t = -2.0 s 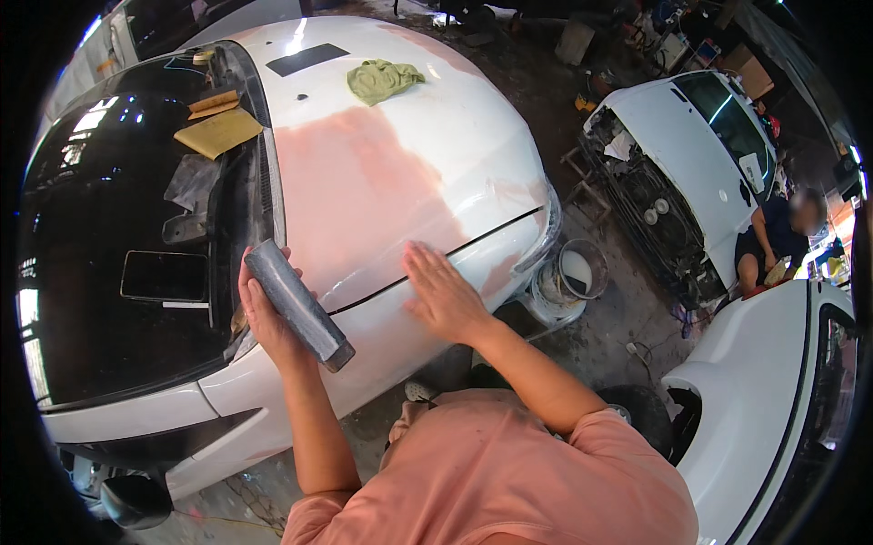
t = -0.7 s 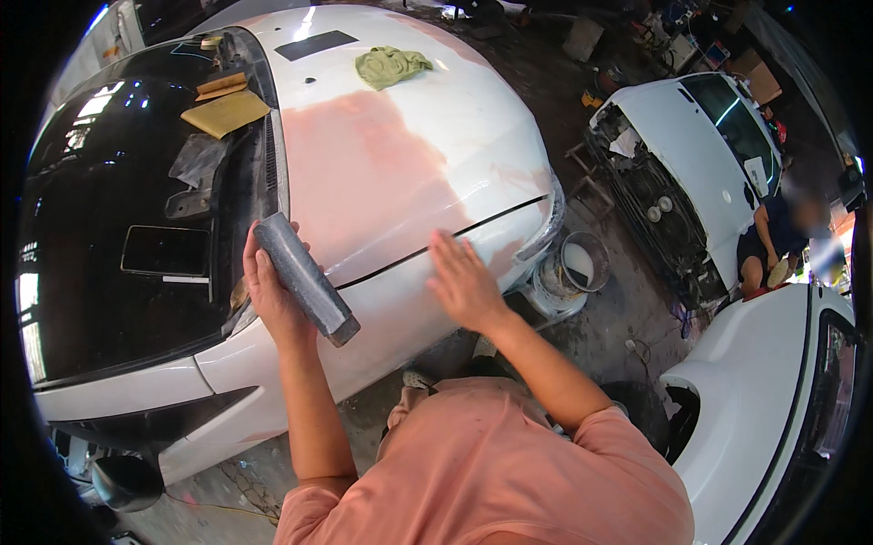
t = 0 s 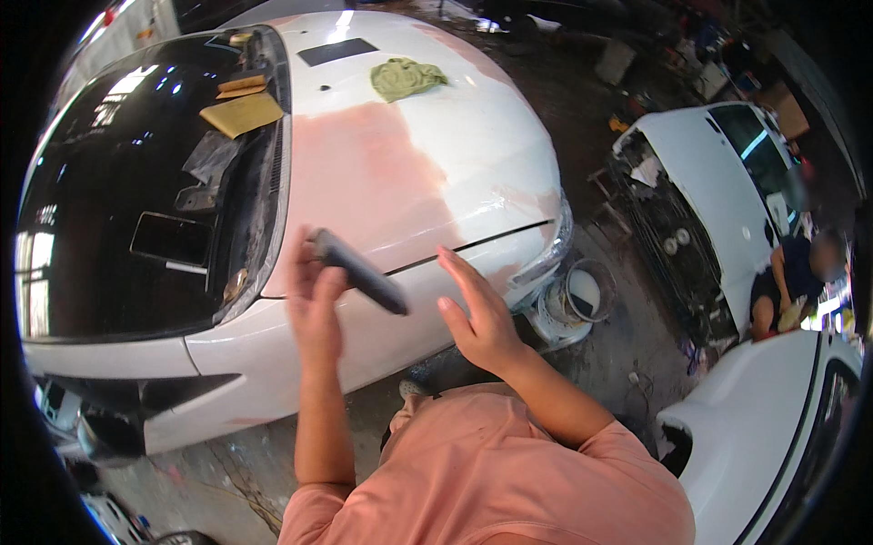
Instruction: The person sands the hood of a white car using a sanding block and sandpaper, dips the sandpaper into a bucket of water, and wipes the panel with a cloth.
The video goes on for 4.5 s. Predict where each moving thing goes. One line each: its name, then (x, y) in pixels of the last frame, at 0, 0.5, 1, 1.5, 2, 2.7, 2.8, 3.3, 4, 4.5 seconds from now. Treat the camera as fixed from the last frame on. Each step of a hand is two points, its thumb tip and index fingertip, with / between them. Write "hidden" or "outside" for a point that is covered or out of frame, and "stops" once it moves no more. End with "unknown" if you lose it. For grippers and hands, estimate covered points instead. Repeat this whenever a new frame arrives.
wide gray sanding block: (359, 271) (567, 259) (574, 307) (583, 300) (597, 289) hidden hidden hidden hidden hidden
narrow dark sanding block: hidden hidden hidden hidden (574, 226) (392, 251) (344, 268) (339, 272) (431, 220) (441, 222)
black sandpaper sheet with yellow back: hidden hidden hidden hidden (571, 225) (385, 256) (333, 276) (331, 280) (424, 225) (433, 227)
left hand: (339, 268)/(312, 231) (577, 253)/(555, 257) (576, 305)/(561, 301) (558, 323)/(545, 320) (274, 309)/(258, 303) (200, 298)/(169, 302) stops
right hand: (438, 310)/(441, 258) (575, 272)/(581, 242) (572, 294)/(571, 297) (567, 304)/(566, 303) (574, 235)/(567, 221) (390, 271)/(367, 257) (351, 291)/(325, 275) (348, 291)/(323, 275) (420, 244)/(396, 227) (439, 240)/(417, 222)

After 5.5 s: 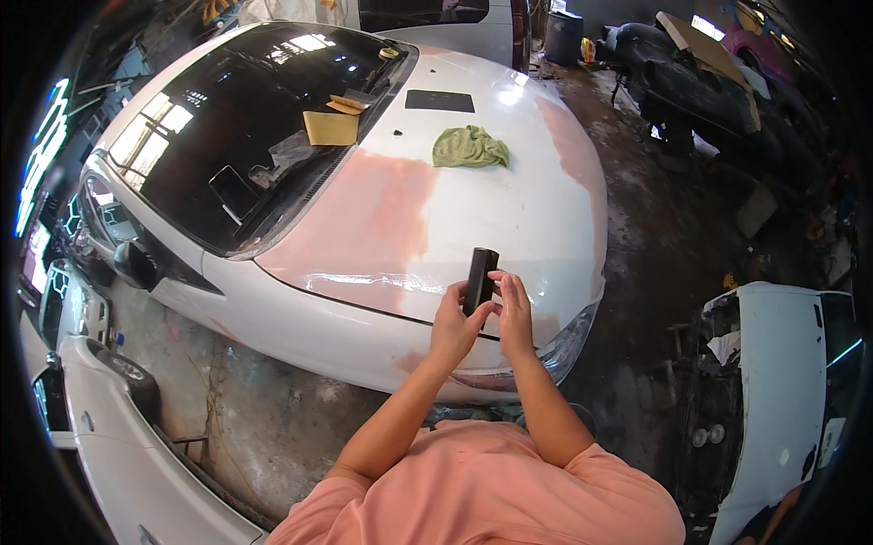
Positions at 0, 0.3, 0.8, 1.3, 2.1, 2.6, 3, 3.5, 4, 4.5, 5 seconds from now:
narrow dark sanding block: (479, 282) (469, 302) (482, 304) (496, 277) (540, 260) (505, 269) (510, 265) (506, 265) (479, 299) (459, 303) (455, 309)
black sandpaper sheet with yellow back: (482, 277) (468, 281) (455, 297) (460, 289) (498, 283) (487, 287) (472, 292) (471, 293) (458, 305) stops
left hand: (487, 302)/(472, 285) (458, 291)/(460, 287) (435, 301)/(449, 297) (444, 288)/(454, 294) (459, 291)/(470, 290) (476, 294)/(481, 285) (449, 290)/(460, 290) (448, 291)/(451, 289) (434, 290)/(448, 290) (434, 296)/(447, 285) (443, 303)/(449, 294)
right hand: (504, 278)/(492, 275) (480, 294)/(485, 280) (482, 306)/(477, 295) (495, 302)/(499, 276) (528, 293)/(530, 283) (490, 297)/(492, 281) (492, 298)/(493, 283) (495, 301)/(498, 294) (486, 338)/(476, 323) (463, 331)/(468, 291) (458, 333)/(463, 295)

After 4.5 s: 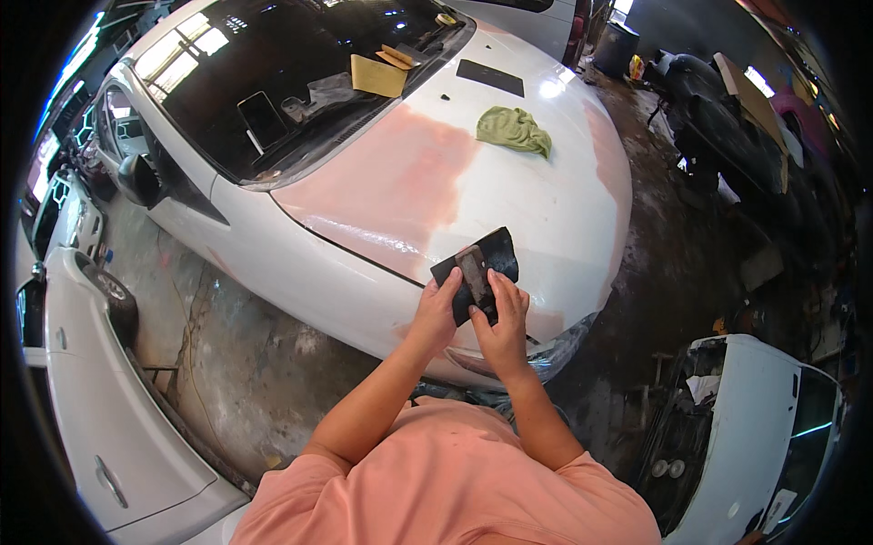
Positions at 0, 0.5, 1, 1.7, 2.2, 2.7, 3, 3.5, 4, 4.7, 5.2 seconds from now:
narrow dark sanding block: (477, 282) (472, 287) (465, 302) (466, 272) (456, 283) (417, 263) (411, 262) (423, 269) (421, 271) (400, 239) (396, 233)
black sandpaper sheet with yellow back: (476, 274) (473, 278) (472, 287) (453, 266) (453, 272) (419, 254) (415, 252) (433, 255) (431, 258) (410, 236) (406, 235)
left hand: (454, 270)/(469, 261) (462, 278)/(468, 270) (455, 280)/(462, 276) (449, 289)/(456, 277) (448, 271)/(453, 253) (410, 187)/(421, 173) (416, 186)/(429, 175) (422, 190)/(433, 177) (427, 213)/(440, 213) (423, 232)/(427, 222) (402, 236)/(413, 236)
right hand: (475, 311)/(490, 272) (469, 312)/(484, 275) (495, 282)/(505, 252) (455, 283)/(457, 248) (447, 283)/(456, 259) (411, 258)/(432, 250) (409, 250)/(433, 248) (417, 248)/(436, 258) (431, 244)/(449, 255) (445, 235)/(435, 240) (494, 257)/(520, 258)

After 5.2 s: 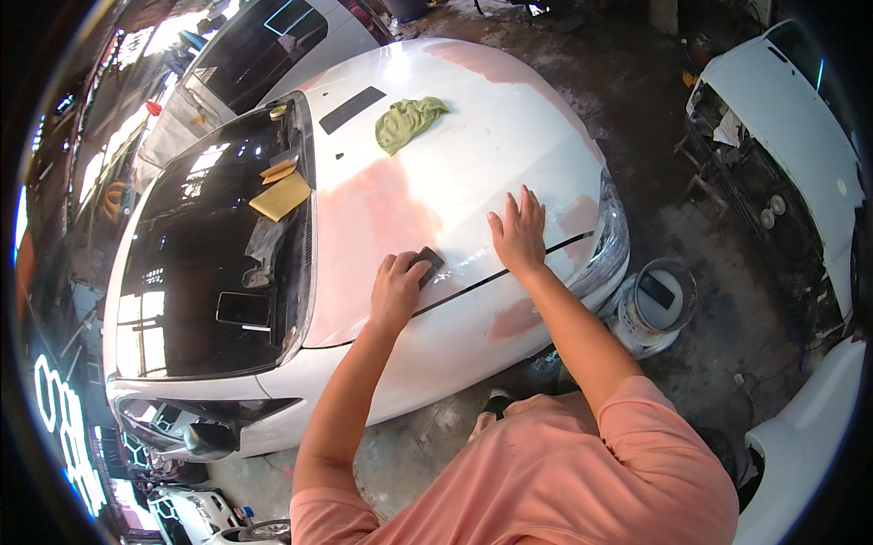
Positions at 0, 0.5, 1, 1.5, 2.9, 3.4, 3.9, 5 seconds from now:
narrow dark sanding block: (413, 275) (419, 271) (397, 298) (416, 270) (387, 311) (386, 310) (412, 274) (408, 288)
black sandpaper sheet with yellow back: (421, 268) (427, 264) (406, 293) (427, 263) (397, 304) (396, 303) (423, 266) (419, 282)
left hand: (420, 272)/(426, 263) (440, 270)/(428, 248) (428, 291)/(420, 270) (439, 280)/(430, 258) (421, 301)/(410, 282) (417, 302)/(405, 282) (438, 272)/(427, 254) (436, 287)/(425, 266)

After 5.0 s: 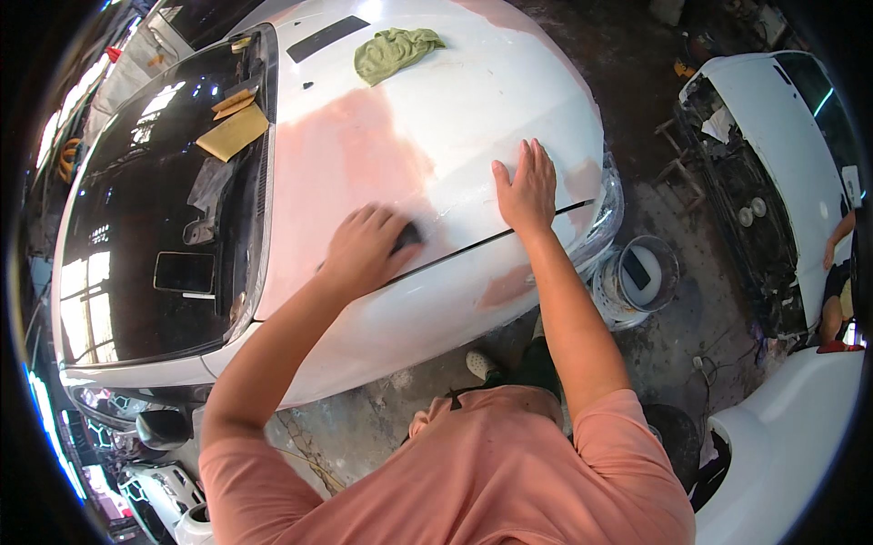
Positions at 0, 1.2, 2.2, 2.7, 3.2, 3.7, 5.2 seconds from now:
narrow dark sanding block: (382, 249) (392, 230) (350, 263) (354, 266) (354, 277) (371, 259) (453, 185)
black sandpaper sheet with yellow back: (396, 241) (406, 221) (363, 255) (368, 259) (369, 270) (386, 252) (469, 180)
left hand: (416, 249)/(403, 222) (420, 233)/(403, 209) (388, 258)/(376, 230) (391, 257)/(379, 232) (391, 273)/(380, 247) (409, 255)/(395, 230) (481, 190)/(470, 167)

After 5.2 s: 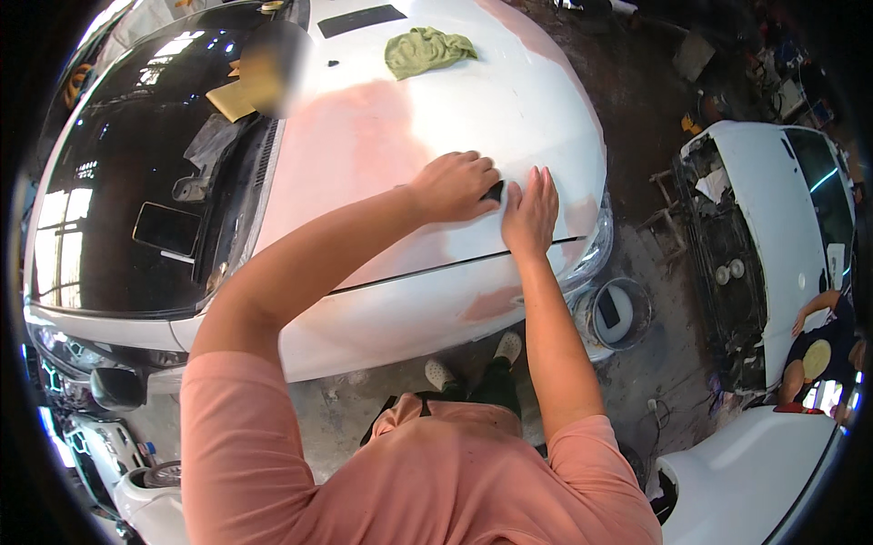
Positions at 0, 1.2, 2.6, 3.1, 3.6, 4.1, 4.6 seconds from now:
narrow dark sanding block: (467, 193) (285, 349) (273, 370) (288, 375) (582, 285) (615, 322) hidden
black sandpaper sheet with yellow back: (483, 192) (281, 339) (271, 359) (285, 365) (580, 279) (617, 314) hidden
left hand: (493, 205)/(487, 180) (265, 315)/(271, 301) (249, 335)/(259, 320) (261, 339)/(270, 324) (585, 263)/(552, 234) (610, 308)/(602, 303) (578, 339)/(572, 337)
right hand: (511, 186)/(537, 168) (389, 268)/(397, 213) (318, 291)/(342, 242) (402, 297)/(417, 248) (588, 301)/(614, 253) (613, 319)/(617, 314) (586, 317)/(586, 321)

